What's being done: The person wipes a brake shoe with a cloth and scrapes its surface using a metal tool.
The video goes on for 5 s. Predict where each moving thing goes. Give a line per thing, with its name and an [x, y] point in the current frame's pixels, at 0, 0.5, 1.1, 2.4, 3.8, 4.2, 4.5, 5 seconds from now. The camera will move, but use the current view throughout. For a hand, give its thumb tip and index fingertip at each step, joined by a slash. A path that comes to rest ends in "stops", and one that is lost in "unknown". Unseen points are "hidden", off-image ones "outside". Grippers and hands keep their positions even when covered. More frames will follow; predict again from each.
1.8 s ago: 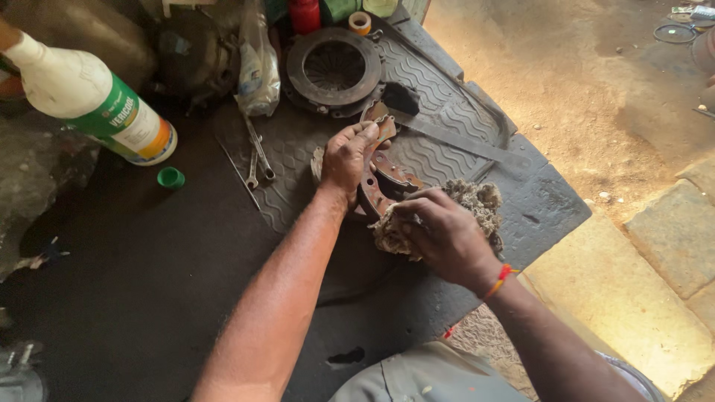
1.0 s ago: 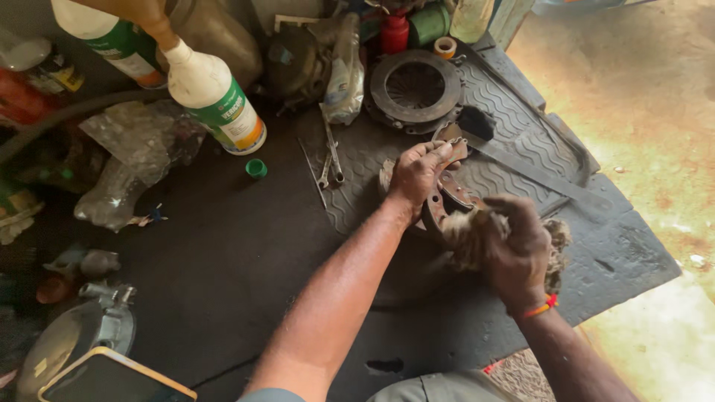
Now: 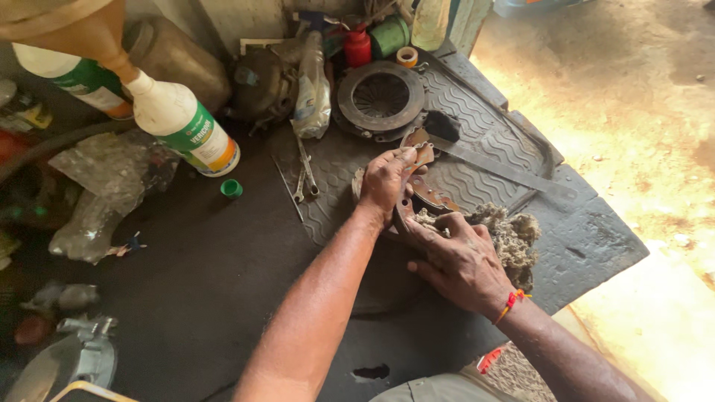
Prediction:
dirty grey cloth rag: [499, 237] [501, 234] [496, 235] [494, 234] [473, 210] [463, 218] [462, 215] [424, 174]
rusty curved brake shoe: [403, 204] [404, 207] [404, 204] [407, 208] [412, 225] [408, 220] [408, 217] [407, 200]
left hand: [411, 150]/[420, 152] [409, 150]/[419, 151] [407, 147]/[418, 148] [412, 150]/[422, 152] [414, 156]/[422, 164] [436, 167]/[426, 157] [430, 172]/[426, 158] [394, 153]/[418, 153]
right hand: [413, 268]/[406, 220] [419, 276]/[413, 224] [415, 255]/[405, 220] [469, 262]/[456, 240] [422, 208]/[420, 205] [453, 167]/[454, 161] [465, 169]/[463, 163] [414, 167]/[416, 153]

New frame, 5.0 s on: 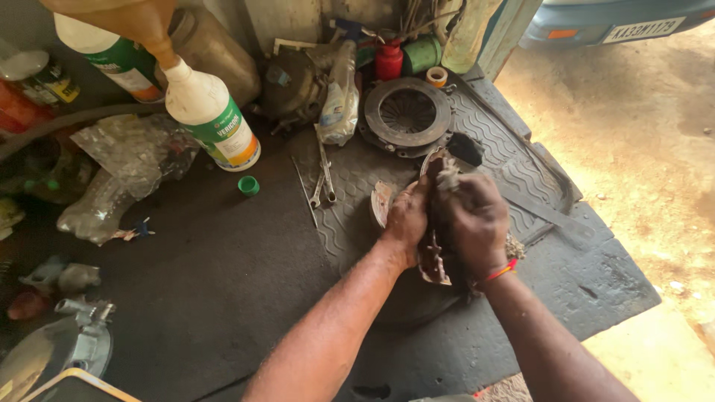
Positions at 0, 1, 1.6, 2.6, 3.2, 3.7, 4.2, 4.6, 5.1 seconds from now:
dirty grey cloth rag: [452, 201] [448, 219] [466, 223] stops
rusty curved brake shoe: [429, 223] [435, 214] stops
right hand: [444, 192]/[447, 179] [448, 244]/[442, 233] [430, 258]/[445, 224] [438, 253]/[444, 222] [436, 253]/[444, 221] [437, 252]/[444, 221] [437, 251]/[444, 219] [439, 253]/[444, 222] [431, 256]/[442, 222]

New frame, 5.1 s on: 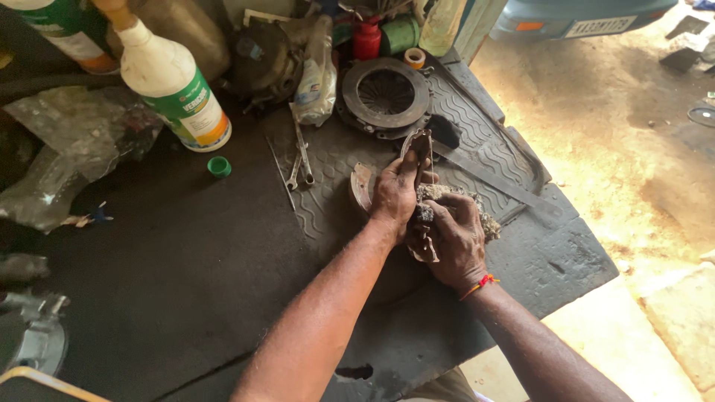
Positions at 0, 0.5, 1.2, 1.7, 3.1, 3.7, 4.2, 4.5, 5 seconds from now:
dirty grey cloth rag: [447, 199] [449, 198] [454, 199] [452, 203] [437, 190] [471, 217] [452, 206] [484, 202] [458, 202]
rusty curved brake shoe: [423, 195] [422, 195] [423, 196] [421, 194] [414, 202] [434, 221] stops
left hand: [410, 152]/[428, 166] [409, 152]/[425, 166] [414, 152]/[430, 157] [416, 152]/[431, 164] [411, 174]/[425, 169] [439, 167]/[439, 166] [431, 163]/[432, 167] stops
right hand: [416, 235]/[427, 201] [422, 232]/[426, 201] [441, 228]/[434, 201] [437, 228]/[433, 206] [437, 193]/[429, 178] [489, 182]/[489, 167] [461, 160]/[460, 163] [504, 156]/[501, 145] [456, 178]/[449, 169]

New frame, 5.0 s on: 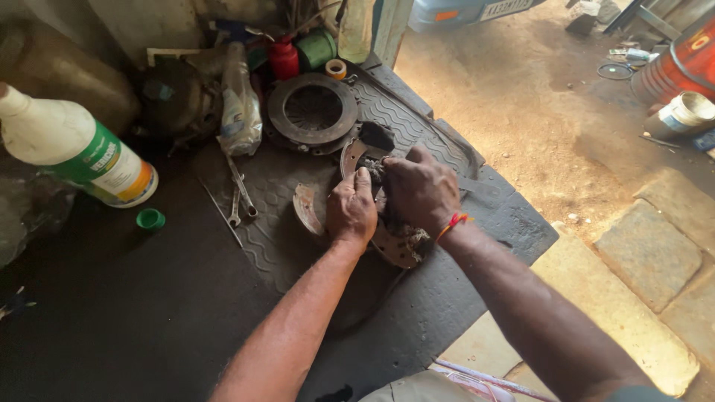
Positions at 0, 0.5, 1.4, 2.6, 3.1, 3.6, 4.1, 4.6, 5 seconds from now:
dirty grey cloth rag: [393, 201] [388, 228] [392, 226] [423, 230] [411, 228] [396, 223] [403, 229] [406, 228] [412, 228]
rusty curved brake shoe: [380, 223] [370, 210] [373, 211] [373, 217] [375, 217] [373, 204] [375, 215] [376, 215] [378, 220]
left hand: [360, 169]/[366, 178] [359, 167]/[369, 175] [370, 167]/[368, 170] [363, 163]/[362, 169] [367, 165]/[364, 170] [369, 167]/[367, 171] [368, 166]/[366, 171] [371, 167]/[365, 170] [375, 167]/[370, 170]
right hand: [386, 178]/[377, 171] [384, 248]/[374, 243] [384, 241]/[392, 234] [437, 221]/[425, 212] [400, 240]/[398, 244] [391, 238]/[385, 223] [389, 272]/[397, 260] [387, 268]/[401, 256] [398, 275]/[407, 259]

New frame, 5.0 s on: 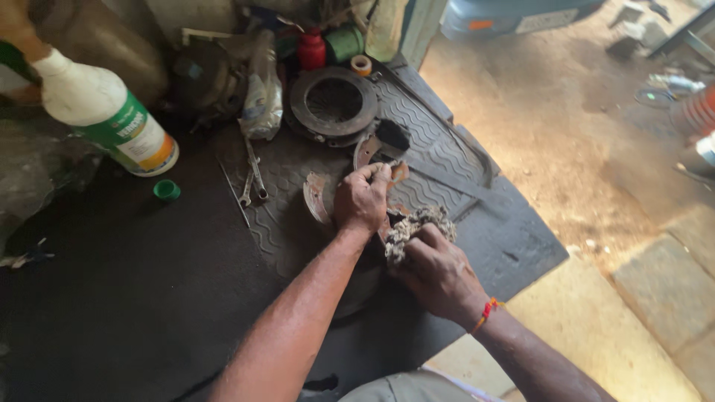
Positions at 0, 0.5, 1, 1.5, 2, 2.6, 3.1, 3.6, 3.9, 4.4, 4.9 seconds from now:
dirty grey cloth rag: [416, 228] [417, 229] [443, 241] [378, 228] [435, 194] [351, 141] [365, 184] [461, 185] [403, 211] [365, 208] [400, 230]
rusty curved brake shoe: [384, 218] [383, 217] [378, 205] [361, 178] [350, 193] [349, 217] [351, 206] [341, 199] [286, 198] [289, 192] [272, 172]
rusty curved brake shoe: [363, 154] [363, 154] [363, 154] [363, 154] [363, 154] [363, 154] [363, 154] [363, 154] [363, 154] [336, 178] [383, 191]
left hand: [388, 165]/[383, 168] [386, 165]/[381, 169] [365, 156]/[372, 161] [348, 149]/[353, 144] [336, 145]/[355, 146] [338, 168]/[350, 171] [347, 172]/[354, 168] [341, 138]/[353, 153] [271, 143]/[286, 163] [267, 144]/[291, 160] [336, 152]/[332, 152]
right hand: [395, 272]/[407, 258] [400, 273]/[412, 259] [458, 225]/[444, 222] [383, 241]/[374, 199] [452, 171]/[453, 175] [357, 154]/[349, 114] [362, 213]/[354, 190] [478, 174]/[455, 162] [387, 198]/[383, 190] [349, 213]/[348, 192] [389, 218]/[373, 200]

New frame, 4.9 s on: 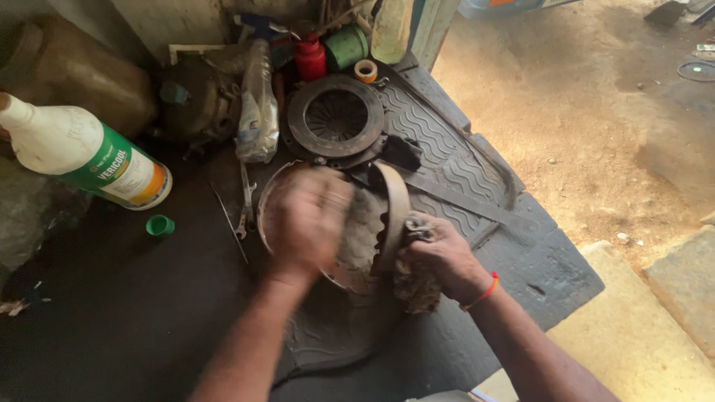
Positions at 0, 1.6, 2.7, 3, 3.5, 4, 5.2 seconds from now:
dirty grey cloth rag: [417, 266] [400, 239] [422, 190] [456, 140] [424, 195] [471, 139] [491, 167]
rusty curved brake shoe: [397, 218] [384, 273] [409, 253] [414, 252] [389, 245] [401, 235] [408, 231]
left hand: [342, 184]/[337, 181] [373, 232]/[398, 229] [418, 246]/[432, 224] [411, 262]/[424, 237] [387, 232]/[404, 217] [397, 233]/[414, 230] [396, 240]/[410, 236]
right hand: [404, 252]/[385, 231] [389, 265]/[381, 232] [412, 191]/[416, 177] [444, 135]/[445, 124] [409, 206]/[398, 187] [467, 137]/[459, 139] [480, 167]/[459, 156]

